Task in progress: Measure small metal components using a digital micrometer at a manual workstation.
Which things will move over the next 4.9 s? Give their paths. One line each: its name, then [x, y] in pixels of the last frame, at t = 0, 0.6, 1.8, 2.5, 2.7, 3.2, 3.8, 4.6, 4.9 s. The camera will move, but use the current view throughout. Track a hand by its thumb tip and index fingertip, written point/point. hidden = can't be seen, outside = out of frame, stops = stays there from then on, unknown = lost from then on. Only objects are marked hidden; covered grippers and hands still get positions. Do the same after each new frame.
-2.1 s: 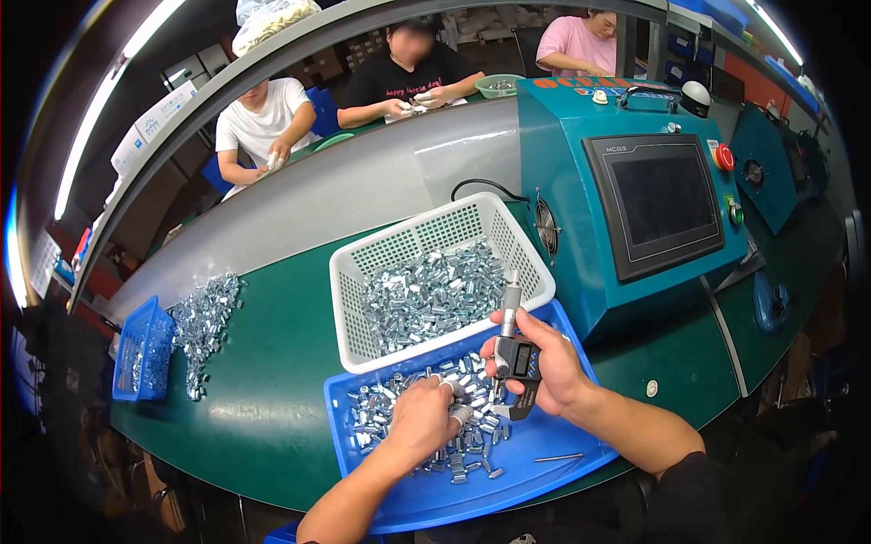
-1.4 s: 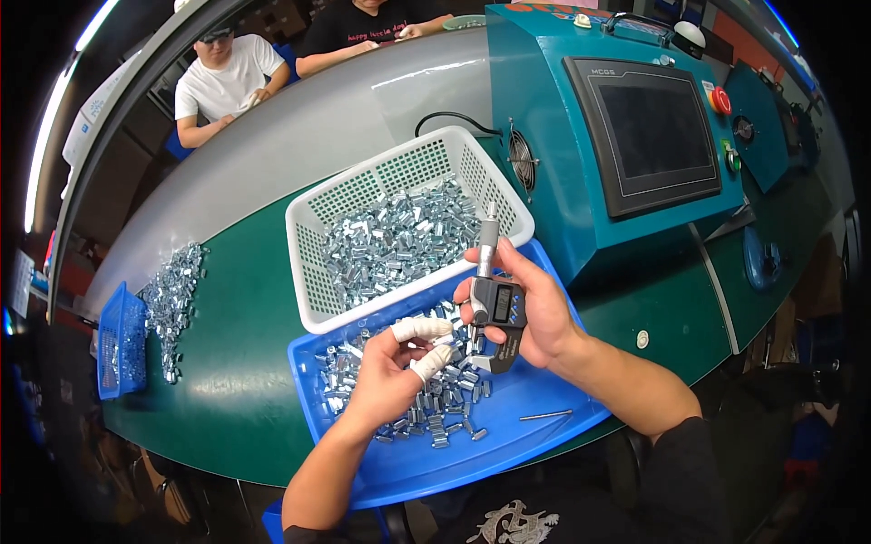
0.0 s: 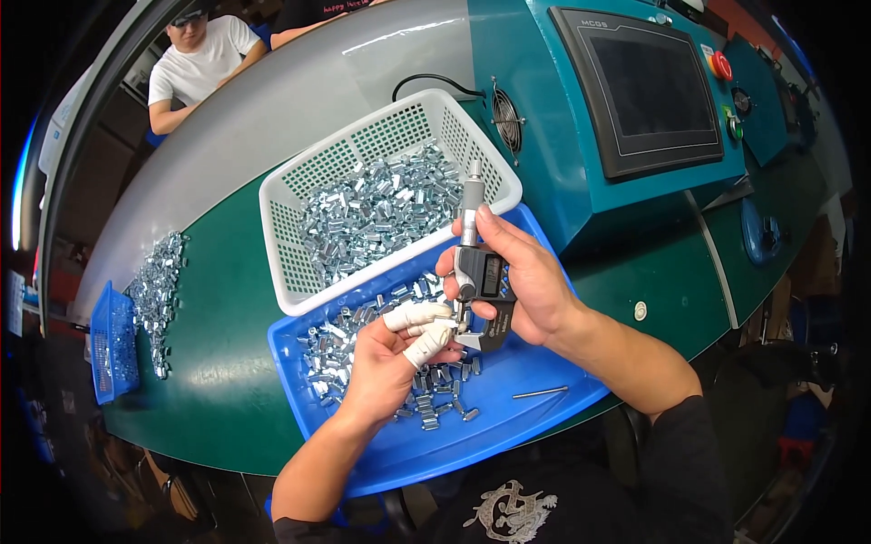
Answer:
digital micrometer: [475, 272] [473, 276] [485, 271] [484, 268] [486, 269] [486, 273] [485, 274] [469, 258] [444, 264]
left hand: [444, 330]/[450, 310] [441, 331]/[446, 313] [398, 315]/[390, 304] [444, 325]/[448, 304] [449, 328]/[453, 309] [454, 330]/[458, 307] [423, 308]/[418, 291] [450, 344]/[436, 338] [431, 335]/[427, 327]
right hand: [491, 206]/[454, 227] [484, 208]/[450, 231] [495, 205]/[456, 226] [498, 200]/[452, 224] [500, 204]/[454, 221] [500, 208]/[471, 228] [497, 213]/[463, 231] [479, 188]/[444, 208] [453, 196]/[418, 217]

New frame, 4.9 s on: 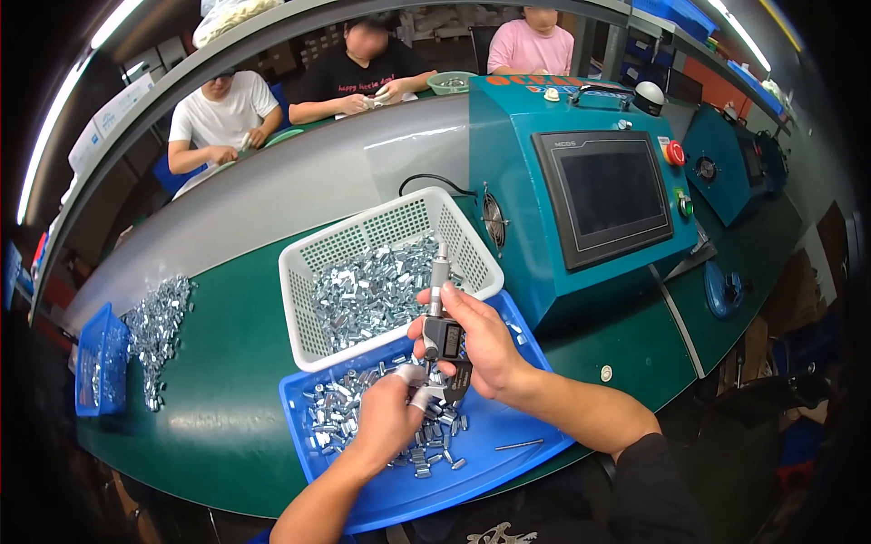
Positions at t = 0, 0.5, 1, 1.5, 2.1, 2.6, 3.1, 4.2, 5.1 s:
digital micrometer: [441, 337] [449, 342] [454, 343] [456, 342] [462, 341] stops
small silver metal sleeve: hidden [420, 373] [433, 383] [434, 383] [439, 386] [440, 383] [437, 383] hidden hidden
left hand: [424, 397]/[421, 391] [410, 373]/[416, 358] [427, 386]/[428, 373] [427, 387]/[429, 371] [429, 389]/[433, 374] [432, 388]/[435, 372] [428, 385]/[435, 375] [388, 366]/[377, 346] [435, 408]/[429, 396]
right hand: [450, 284]/[421, 299] [459, 295]/[429, 308] [468, 290]/[432, 302] [466, 291]/[442, 308] [476, 287]/[439, 302] [475, 286]/[448, 306] [469, 291]/[442, 304] [468, 294]/[439, 305] [468, 299]/[440, 309]

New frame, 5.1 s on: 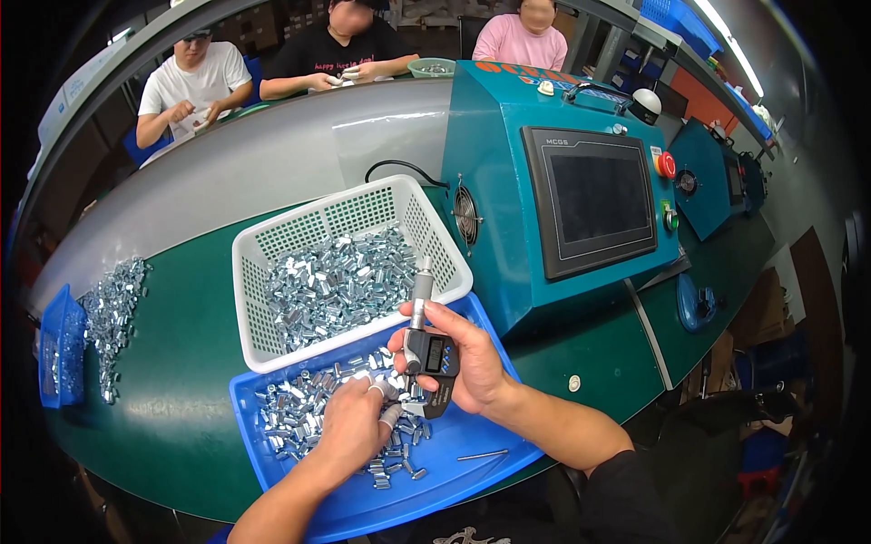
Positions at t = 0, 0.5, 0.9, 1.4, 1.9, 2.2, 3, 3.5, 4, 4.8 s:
digital micrometer: [426, 351] [428, 348] [430, 346] [429, 351] [433, 347] [431, 347] [434, 350] [452, 347] [445, 342] [447, 349]
small silver metal sleeve: hidden hidden [389, 381] [399, 394] [405, 392] [403, 388] [410, 390] [430, 381] [424, 377] hidden
left hand: [395, 413]/[388, 401] [392, 401]/[379, 395] [383, 384]/[385, 371] [392, 389]/[400, 380] [394, 390]/[402, 380] [395, 390]/[402, 377] [399, 398]/[402, 377] [415, 385]/[421, 369] [414, 385]/[419, 374] [410, 409]/[395, 395]
right hand: [434, 302]/[402, 310] [439, 298]/[407, 306] [442, 295]/[409, 305] [451, 290]/[406, 300] [451, 290]/[415, 303] [451, 289]/[414, 304] [452, 292]/[423, 312] [464, 290]/[433, 299] stops

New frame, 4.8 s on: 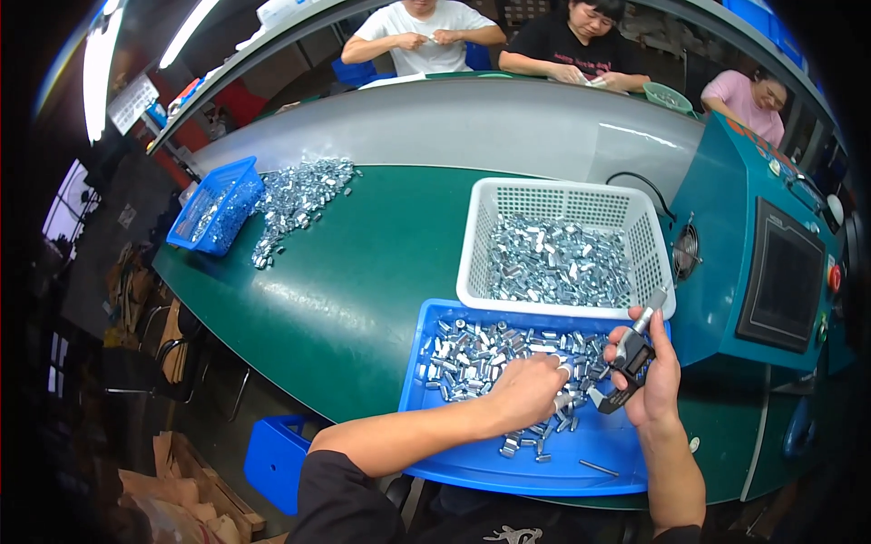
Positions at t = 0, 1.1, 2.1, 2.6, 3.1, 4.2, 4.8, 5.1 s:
digital micrometer: [631, 355] [612, 350] [625, 352] [628, 349] [621, 346] [627, 343] [634, 339] [627, 345]
small silver metal sleeve: hidden hidden [584, 380] [585, 373] [576, 363] hidden hidden hidden
left hand: [564, 397]/[558, 380] [502, 387]/[512, 371] [580, 381]/[582, 367] [579, 377]/[580, 364] [571, 365]/[573, 354] [546, 391]/[541, 381] [565, 366]/[583, 348] [576, 370]/[580, 354]
right hand: [662, 311]/[634, 310] [640, 310]/[608, 311] [664, 311]/[625, 299] [664, 307]/[631, 307] [652, 308]/[618, 307] [658, 306]/[630, 304] [664, 302]/[635, 300] [659, 306]/[628, 305]

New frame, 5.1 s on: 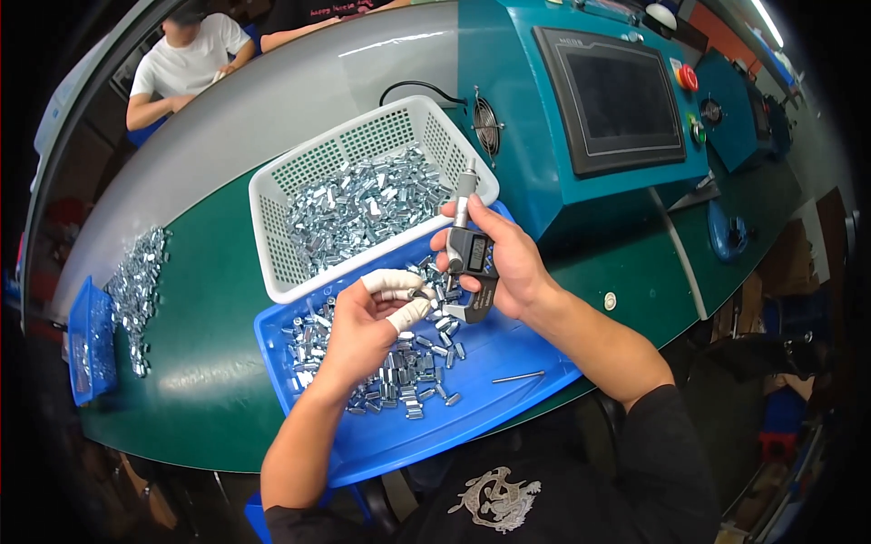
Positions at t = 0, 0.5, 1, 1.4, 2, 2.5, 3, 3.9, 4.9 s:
small silver metal sleeve: [422, 295] [432, 300] [432, 301] [436, 303] [442, 307] [444, 307] [442, 317] hidden hidden
left hand: [425, 305]/[423, 285] [427, 306]/[425, 287] [432, 310]/[428, 291] [432, 312]/[432, 287] [434, 315]/[434, 292] [436, 314]/[435, 290] [432, 319]/[439, 304] [428, 336]/[418, 319] [429, 314]/[428, 298]

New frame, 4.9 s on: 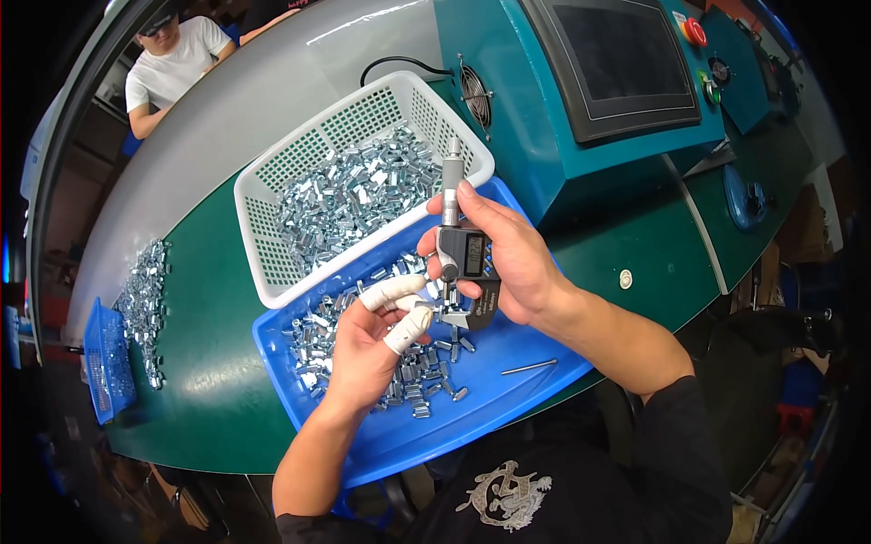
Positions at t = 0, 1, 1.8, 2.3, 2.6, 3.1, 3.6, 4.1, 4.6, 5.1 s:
small silver metal sleeve: hidden hidden hidden hidden hidden hidden [418, 302] [442, 313] [436, 310] [401, 277]
left hand: [425, 309]/[424, 291] [431, 319]/[435, 297] [389, 295]/[389, 277] [435, 330]/[422, 309] [432, 347]/[430, 329] [434, 338]/[418, 322] [425, 310]/[425, 294] [436, 318]/[438, 299] [431, 319]/[433, 295] [398, 288]/[393, 266]

